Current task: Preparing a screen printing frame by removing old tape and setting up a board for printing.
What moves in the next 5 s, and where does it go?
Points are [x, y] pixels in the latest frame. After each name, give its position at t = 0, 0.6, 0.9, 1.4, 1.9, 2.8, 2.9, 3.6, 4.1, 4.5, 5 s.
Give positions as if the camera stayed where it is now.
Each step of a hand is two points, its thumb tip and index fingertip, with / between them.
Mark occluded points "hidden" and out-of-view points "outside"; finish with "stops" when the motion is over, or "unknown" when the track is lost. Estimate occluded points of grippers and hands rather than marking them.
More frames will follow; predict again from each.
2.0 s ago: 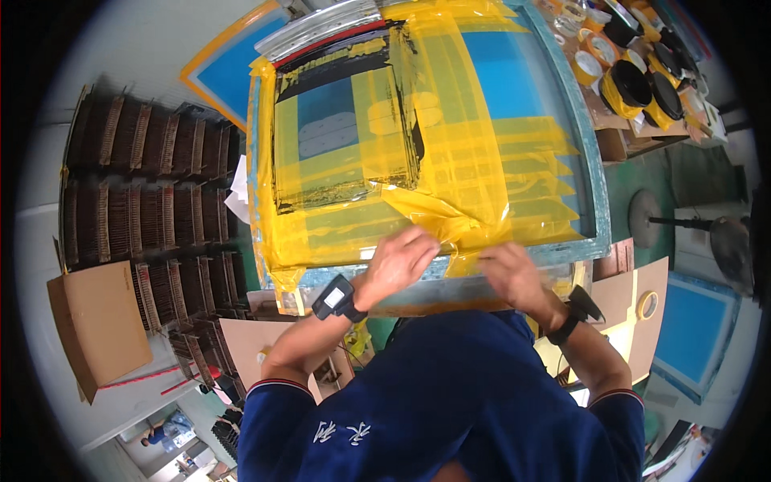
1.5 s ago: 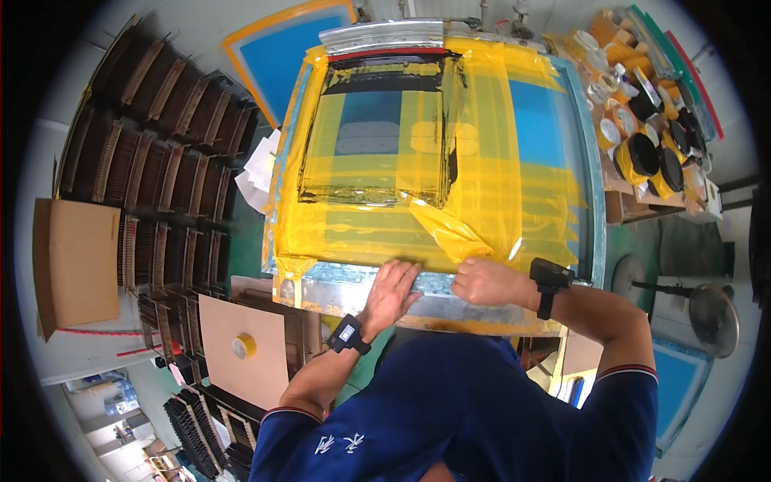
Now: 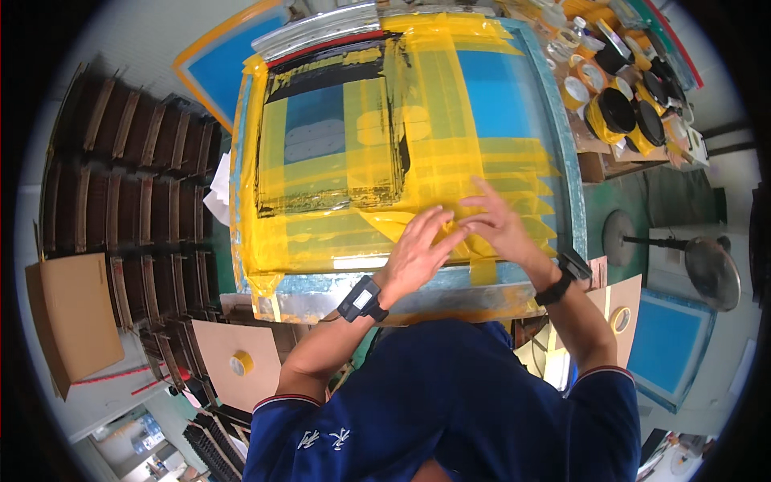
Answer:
ink-stained yellow tape sheet: [424, 205] [423, 215] [425, 220] [403, 173] [397, 206] [401, 212] [401, 211] [402, 211] [403, 211] [406, 210] [408, 205]
metal squeegee with red blade: [318, 34] [318, 34] [318, 34] [318, 34] [318, 34] [317, 32] [321, 32] [330, 53] [248, 20] [215, 41] [89, 190]
left hand: [444, 254]/[457, 234] [417, 252]/[425, 246] [399, 213]/[402, 209] [351, 126]/[353, 125] [363, 230]/[366, 222] [252, 70]/[245, 52] [266, 62]/[260, 42] [301, 69]/[304, 61] [260, 48]/[250, 42] [234, 61]/[221, 56] [99, 194]/[102, 179]
right hand: [469, 225]/[464, 212] [489, 268]/[496, 263] [487, 265]/[496, 261] [491, 265]/[498, 262] [403, 255]/[401, 238] [410, 247]/[415, 245] [409, 248]/[415, 245] [410, 243]/[414, 239] [413, 239]/[415, 235] [416, 237]/[418, 233] [421, 233]/[421, 226]

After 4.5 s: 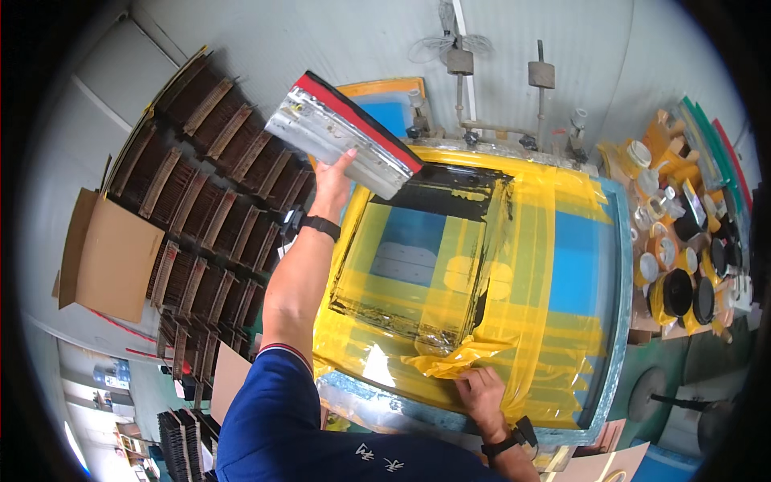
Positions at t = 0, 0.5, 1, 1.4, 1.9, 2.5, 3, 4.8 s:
ink-stained yellow tape sheet: [463, 354] [458, 353] [486, 356] [498, 362] [470, 358] [482, 285] [492, 221] [376, 136]
metal squeegee with red blade: [345, 134] [188, 217] [232, 284] [301, 291] stops
left hand: [354, 152]/[342, 138] [187, 212]/[194, 197] [240, 282]/[244, 277] [312, 291]/[316, 292] [297, 297]/[299, 300] [333, 348]/[326, 329] [327, 349]/[323, 332] [334, 345]/[329, 328]
right hand: [461, 379]/[465, 378] [468, 376]/[470, 372] [497, 378]/[504, 378] [502, 390]/[507, 388] [478, 386]/[481, 383] [531, 255]/[542, 251] [530, 149]/[535, 140] [398, 31]/[406, 12]

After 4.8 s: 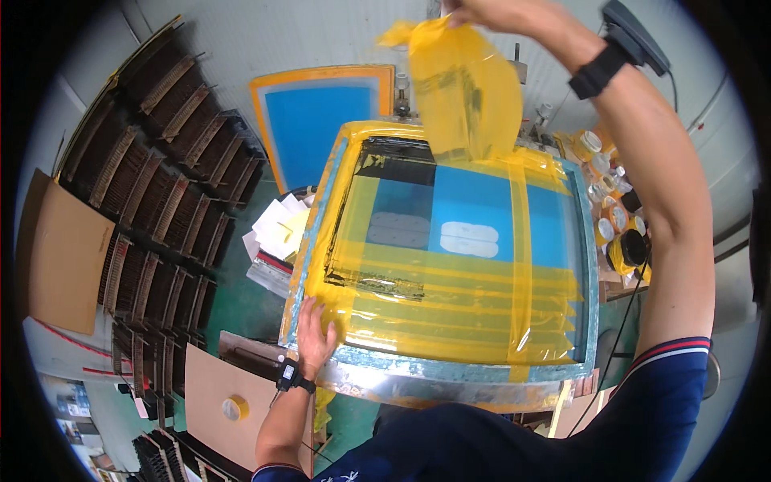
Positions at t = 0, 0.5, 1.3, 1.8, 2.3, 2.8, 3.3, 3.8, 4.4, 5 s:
ink-stained yellow tape sheet: [464, 90] [325, 133] [188, 211] [215, 184] [282, 203] [325, 230] [294, 226] stops
yellow tape roll: [235, 407] [235, 407] [235, 407] [235, 407] [235, 407] [235, 407] [235, 407] [238, 410] [420, 336] [372, 381]
left hand: [329, 323]/[323, 305] [325, 319]/[319, 304] [340, 328]/[338, 320] [342, 333]/[339, 322] [346, 341]/[339, 326] [349, 347]/[342, 327] [344, 344]/[338, 329] [248, 422]/[236, 414] [422, 364]/[412, 352] [389, 405]/[375, 373]

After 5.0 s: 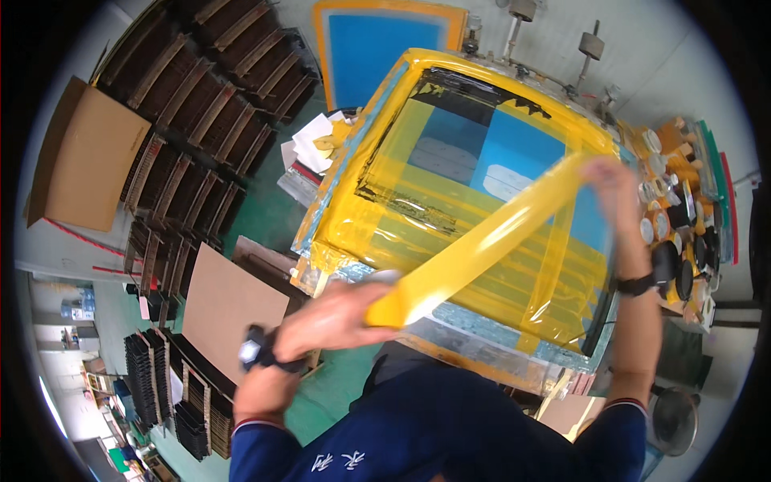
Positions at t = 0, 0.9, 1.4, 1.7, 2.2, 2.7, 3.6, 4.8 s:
yellow tape roll: [383, 301] [222, 288] [235, 309] stops
long yellow tape strip: [494, 235] [648, 295] [670, 259] [575, 223] [487, 175] [478, 163] [479, 165] [468, 185]
left hand: [393, 333]/[388, 294] [230, 294]/[221, 288] [340, 277]/[357, 255] [436, 338]/[428, 326] [422, 319]/[433, 306] [420, 307]/[432, 294] [422, 306]/[433, 296] [411, 316]/[427, 300]
right hand: [601, 176]/[599, 178] [687, 226]/[686, 225] [619, 96]/[618, 93] [612, 89]/[614, 85] [531, 96]/[536, 90] [510, 92]/[514, 89] [511, 100]/[513, 96] [487, 186]/[478, 163]

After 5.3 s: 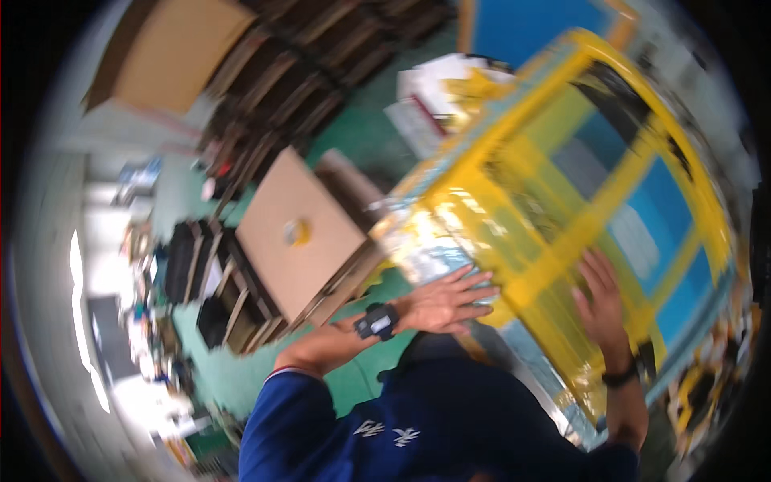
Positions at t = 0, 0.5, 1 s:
yellow tape roll: [296, 231] [313, 208] [454, 256]
left hand: [464, 332]/[491, 309] [323, 223]/[319, 215] [444, 286]/[448, 278]
right hand: [577, 291]/[581, 264] [550, 309]/[558, 284] [476, 299]/[489, 269]

